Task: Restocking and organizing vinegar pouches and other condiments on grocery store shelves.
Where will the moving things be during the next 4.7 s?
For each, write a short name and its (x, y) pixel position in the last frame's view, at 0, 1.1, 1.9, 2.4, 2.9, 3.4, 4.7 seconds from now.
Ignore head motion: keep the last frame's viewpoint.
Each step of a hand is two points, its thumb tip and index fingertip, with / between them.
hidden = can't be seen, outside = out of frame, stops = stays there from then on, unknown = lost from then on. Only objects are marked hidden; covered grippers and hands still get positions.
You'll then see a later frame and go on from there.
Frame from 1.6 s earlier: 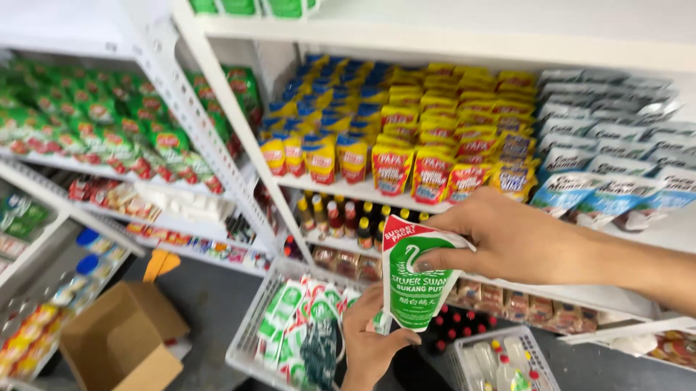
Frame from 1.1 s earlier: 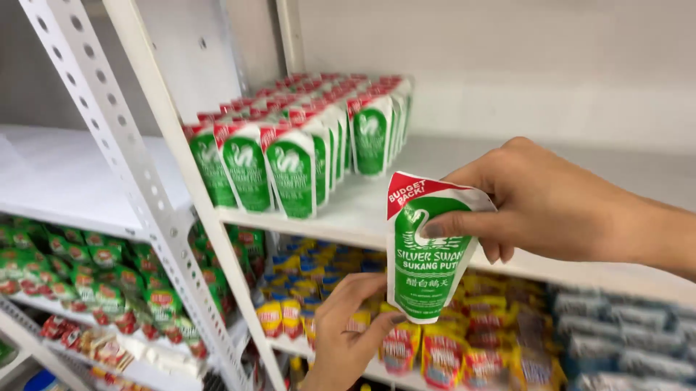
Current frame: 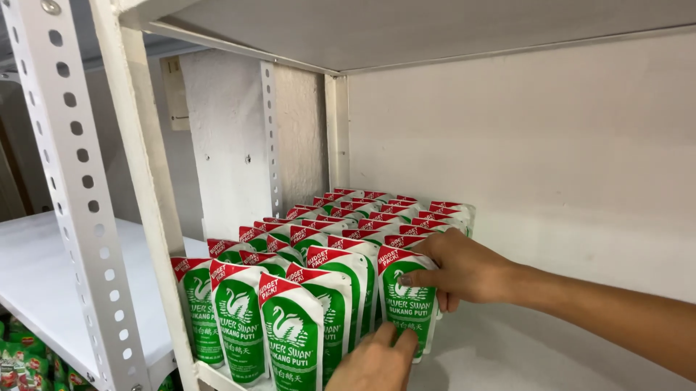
left hand: (399, 362)/(405, 344) (421, 377)/(407, 346) outside outside outside outside outside
right hand: (400, 277)/(420, 285) (427, 307)/(442, 296) outside outside outside outside outside

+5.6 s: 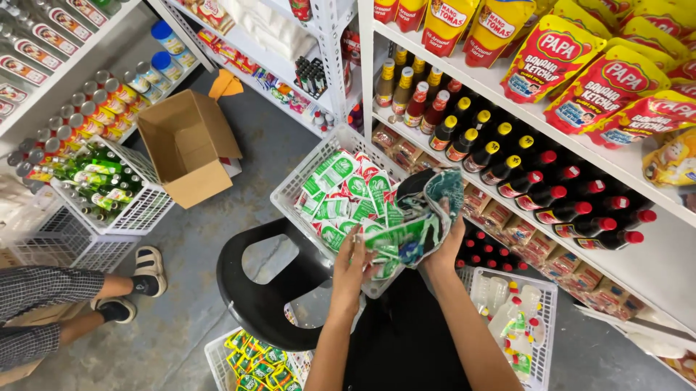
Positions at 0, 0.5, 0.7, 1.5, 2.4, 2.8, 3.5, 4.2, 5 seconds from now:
green and white Silver Swan vinegar pouch with price sticker: (396, 237) (370, 226) (368, 226) (356, 226) (409, 209) (471, 199) (690, 70) hidden outside
dark green patterned cloth: (432, 206) (393, 236) (369, 218) (368, 278) (352, 225) stops
left hand: (364, 240)/(365, 230) (354, 229)/(356, 205) (369, 239)/(381, 222) (310, 213)/(330, 177) (382, 239)/(363, 183) (444, 279)/(447, 233) (568, 171)/(585, 121) outside outside
right hand: (442, 202)/(433, 200) (403, 246)/(400, 228) (374, 236)/(373, 209) (365, 261)/(366, 242) (427, 206)/(420, 185) (505, 179)/(479, 166) outside unknown

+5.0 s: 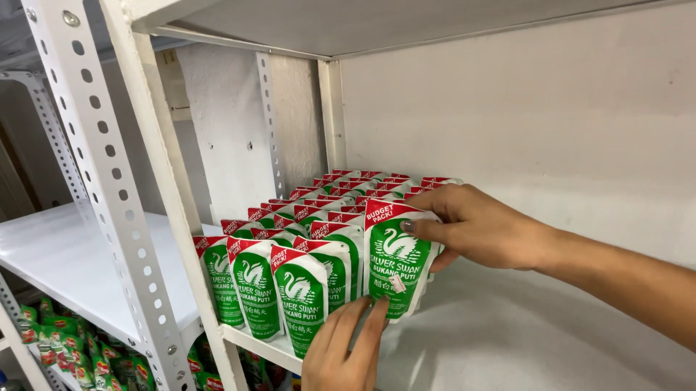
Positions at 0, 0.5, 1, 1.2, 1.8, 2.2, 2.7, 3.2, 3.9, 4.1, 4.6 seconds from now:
green and white Silver Swan vinegar pouch with price sticker: (397, 261) (388, 279) (385, 281) (385, 282) (385, 285) (385, 283) (389, 281) (389, 281) hidden hidden hidden
left hand: (379, 325)/(380, 300) (374, 343)/(380, 307) (391, 333)/(388, 313) (393, 333)/(389, 317) (393, 336)/(387, 321) (388, 335)/(383, 324) (385, 342)/(387, 326) outside outside outside outside
right hand: (398, 223)/(387, 227) (384, 248)/(381, 251) (380, 249)/(381, 256) (385, 253)/(392, 262) (387, 264)/(391, 262) (397, 254)/(394, 237) (439, 314)/(430, 289) outside outside outside outside

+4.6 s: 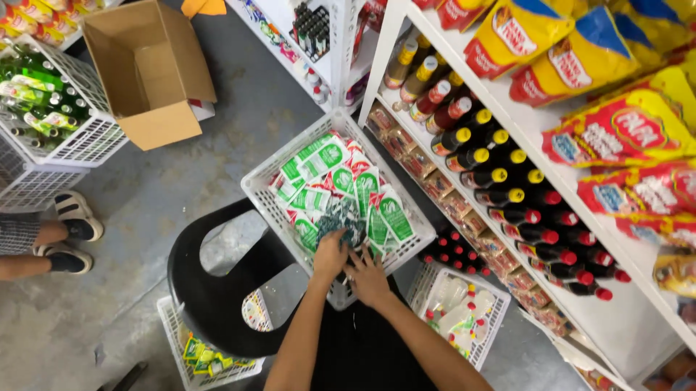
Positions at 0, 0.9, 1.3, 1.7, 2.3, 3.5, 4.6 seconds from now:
green and white Silver Swan vinegar pouch: hidden (385, 216) (355, 189) (371, 218) (368, 222) hidden hidden
dark green patterned cloth: (344, 228) (340, 262) (394, 228) (386, 206) (386, 239) (358, 225) (350, 265)
left hand: (346, 241)/(344, 226) (379, 203)/(376, 216) (342, 193)/(343, 208) (361, 234)/(371, 234) (348, 227)/(366, 220) (327, 209)/(369, 198) (360, 217)/(353, 203)
right hand: (351, 284)/(342, 264) (354, 265)/(361, 247) (405, 240)/(411, 217) (380, 204)/(390, 182) (407, 211)/(391, 200) (344, 262)/(355, 221) (357, 261)/(329, 252)

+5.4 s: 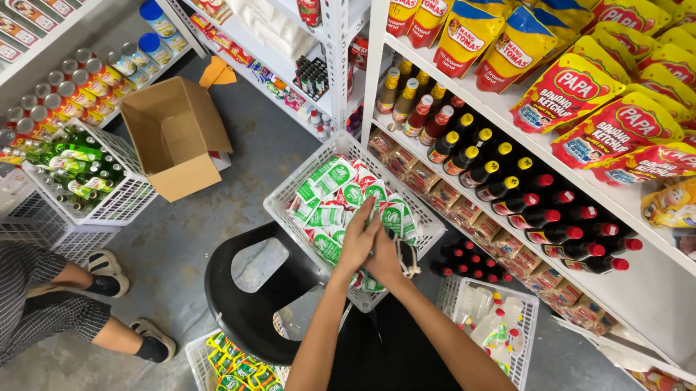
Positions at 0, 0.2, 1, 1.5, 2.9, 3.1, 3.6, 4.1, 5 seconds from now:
green and white Silver Swan vinegar pouch: (389, 220) (380, 220) (461, 221) (672, 158) outside outside outside outside outside
left hand: (378, 216)/(371, 197) (382, 229)/(374, 201) (427, 261)/(431, 229) (598, 219)/(606, 158) outside outside outside outside outside
right hand: (358, 251)/(374, 217) (373, 232)/(375, 214) (496, 221)/(491, 214) outside outside outside unknown

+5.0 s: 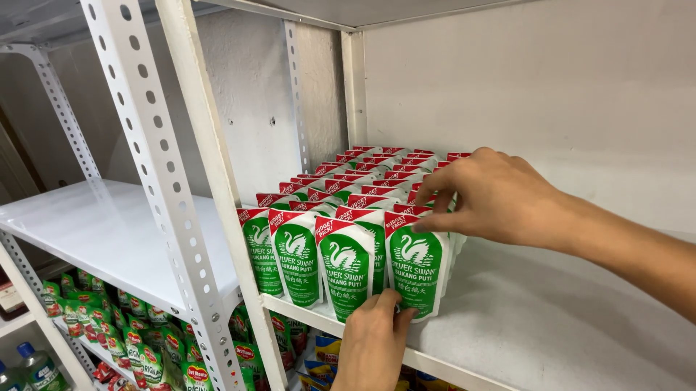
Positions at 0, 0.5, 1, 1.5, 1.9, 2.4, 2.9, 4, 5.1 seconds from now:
green and white Silver Swan vinegar pouch: (415, 264) (415, 264) (406, 250) (406, 250) hidden hidden hidden hidden hidden
left hand: (409, 312)/(397, 302) (410, 310)/(398, 304) (411, 352)/(409, 338) outside outside outside outside outside outside
right hand: (417, 228)/(425, 205) (425, 234)/(427, 215) (447, 344)/(436, 306) outside outside outside outside outside outside

